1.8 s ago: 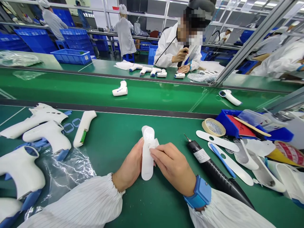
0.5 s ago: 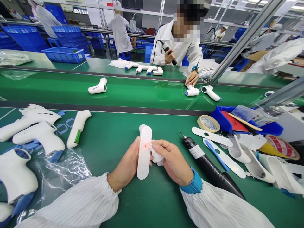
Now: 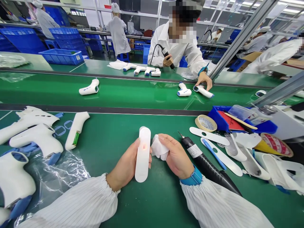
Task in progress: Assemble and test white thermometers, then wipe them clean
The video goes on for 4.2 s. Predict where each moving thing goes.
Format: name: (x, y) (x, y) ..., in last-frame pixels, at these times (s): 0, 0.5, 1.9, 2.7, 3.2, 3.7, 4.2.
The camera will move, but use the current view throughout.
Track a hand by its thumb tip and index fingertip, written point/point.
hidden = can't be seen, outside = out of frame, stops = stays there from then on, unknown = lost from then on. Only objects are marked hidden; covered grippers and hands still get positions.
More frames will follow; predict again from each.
white thermometer: (143, 155) (155, 189) (143, 152) (142, 153) stops
white wiping cloth: (159, 148) (164, 142) (159, 147) (152, 145) (154, 144) (154, 144) (156, 148)
left hand: (142, 138)/(151, 151) (164, 180)/(175, 176) (139, 135)/(152, 149) (141, 136)/(151, 148) (141, 137)/(150, 153) (141, 137)/(152, 155) (139, 135)/(152, 150)
right hand: (160, 136)/(157, 137) (165, 131)/(163, 131) (158, 140)/(156, 140) (150, 152)/(145, 153) (154, 151)/(147, 153) (160, 149)/(151, 151) (161, 146)/(156, 147)

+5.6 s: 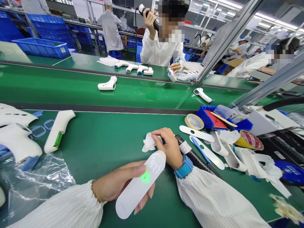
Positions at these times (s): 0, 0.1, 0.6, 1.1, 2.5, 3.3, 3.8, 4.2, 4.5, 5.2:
white thermometer: (141, 184) (139, 173) (134, 156) (134, 155) (136, 157) (136, 157) (134, 156) (134, 158) (141, 178) (140, 172)
white wiping cloth: (149, 143) (149, 137) (150, 142) (149, 143) (149, 163) (150, 163) (151, 158) (152, 157) (146, 146) (150, 144)
left hand: (146, 163)/(158, 172) (142, 150)/(152, 166) (132, 135)/(144, 148) (132, 135)/(143, 147) (135, 139)/(146, 145) (133, 137)/(146, 153) (128, 133)/(147, 143) (141, 145)/(144, 151) (150, 172)/(155, 172) (151, 178)/(151, 168)
right hand: (155, 135)/(151, 136) (156, 134)/(152, 134) (156, 135)/(153, 135) (154, 137)/(151, 138) (144, 146)/(146, 146) (145, 149)/(150, 146) (148, 144)/(153, 143) (150, 141)/(155, 141) (150, 137)/(155, 138) (150, 136)/(154, 137)

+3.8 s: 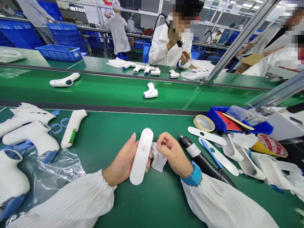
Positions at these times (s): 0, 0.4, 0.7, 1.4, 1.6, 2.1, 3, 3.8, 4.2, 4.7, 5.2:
white thermometer: (142, 156) (142, 157) (149, 178) (148, 172) (145, 159) (143, 155) stops
white wiping cloth: (158, 158) (159, 157) (154, 146) (157, 145) (161, 154) (160, 153) (158, 155) (158, 158) (158, 160) (157, 158) (156, 157)
left hand: (136, 133)/(154, 143) (149, 145)/(152, 151) (158, 172)/(163, 173) (159, 178)/(159, 168) (157, 168)/(155, 155) (154, 161)/(150, 149) (154, 161)/(151, 145) (155, 164)/(154, 142) (157, 166)/(156, 142) stops
right hand: (155, 145)/(160, 143) (158, 141)/(162, 141) (158, 137)/(162, 138) (158, 137)/(162, 137) (159, 136)/(163, 137) (158, 137)/(162, 137) (156, 142)/(156, 138) (155, 148)/(153, 142) (156, 149)/(154, 142) (154, 148)/(152, 140) (153, 146)/(152, 141)

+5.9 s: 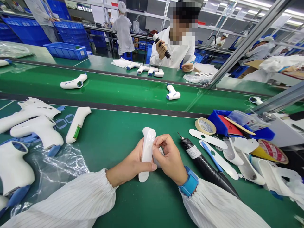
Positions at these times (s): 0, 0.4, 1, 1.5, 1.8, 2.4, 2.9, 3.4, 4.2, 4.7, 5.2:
white thermometer: (147, 155) (146, 154) (149, 168) (153, 185) (152, 183) (145, 152) stops
white wiping cloth: (159, 156) (159, 155) (164, 153) (157, 145) (157, 146) (160, 150) (160, 150) (159, 151) (158, 152) (154, 143) (155, 143)
left hand: (158, 166)/(157, 141) (156, 161)/(154, 144) (160, 165)/(159, 167) (163, 186)/(167, 181) (163, 195)/(169, 172) (155, 158)/(153, 146) (153, 155)/(152, 142) (153, 156)/(151, 143) (153, 158)/(153, 142) (152, 161)/(153, 142) (151, 163)/(155, 141)
right hand: (154, 146)/(157, 145) (158, 143)/(164, 140) (163, 136)/(167, 134) (162, 136)/(165, 134) (162, 137)/(165, 133) (162, 137)/(165, 134) (161, 137)/(164, 135) (161, 138)/(163, 136) (152, 149)/(149, 150) (151, 151)/(146, 155) (153, 154)/(147, 158)

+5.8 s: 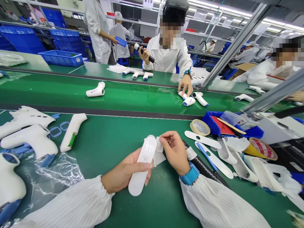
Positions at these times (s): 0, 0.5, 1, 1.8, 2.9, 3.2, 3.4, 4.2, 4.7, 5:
white thermometer: (143, 165) (147, 185) (146, 174) (140, 158) (141, 158) (142, 158) (142, 158) (140, 153) stops
white wiping cloth: (159, 152) (152, 150) (149, 144) (155, 155) (155, 159) (156, 159) (155, 159) (151, 148) stops
left hand: (153, 165)/(154, 158) (157, 192)/(160, 185) (157, 184)/(157, 169) (150, 163)/(150, 150) (151, 165)/(151, 147) (151, 166)/(152, 146) (150, 165)/(152, 147) (149, 163)/(149, 142) stops
right hand: (161, 138)/(163, 136) (159, 139)/(160, 135) (159, 139)/(160, 136) (158, 139)/(159, 137) (151, 147)/(150, 147) (150, 148)/(150, 147) (151, 148)/(150, 147) (148, 155)/(143, 154) stops

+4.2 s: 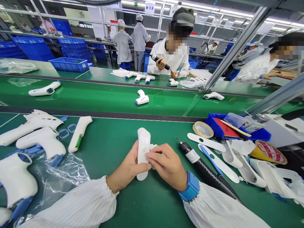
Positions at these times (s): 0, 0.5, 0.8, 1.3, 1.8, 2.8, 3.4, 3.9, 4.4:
white thermometer: (143, 155) (142, 154) (142, 155) (142, 155) (142, 155) (142, 157) (150, 184) (152, 188) (148, 176)
white wiping cloth: (153, 149) (153, 150) (153, 150) (153, 150) (153, 150) (155, 158) (151, 153) (153, 154) (151, 146)
left hand: (152, 164)/(151, 144) (151, 164)/(151, 144) (151, 164)/(151, 145) (151, 165)/(151, 145) (151, 164)/(151, 145) (149, 153)/(151, 145) (159, 175)/(165, 179) (162, 199)/(165, 188) (157, 175)/(160, 170)
right hand: (151, 157)/(147, 156) (153, 157)/(145, 156) (152, 157)/(145, 156) (153, 157)/(146, 156) (152, 156)/(145, 155) (154, 152)/(152, 149) (152, 152)/(149, 150) (152, 150)/(149, 148) (155, 149)/(151, 148)

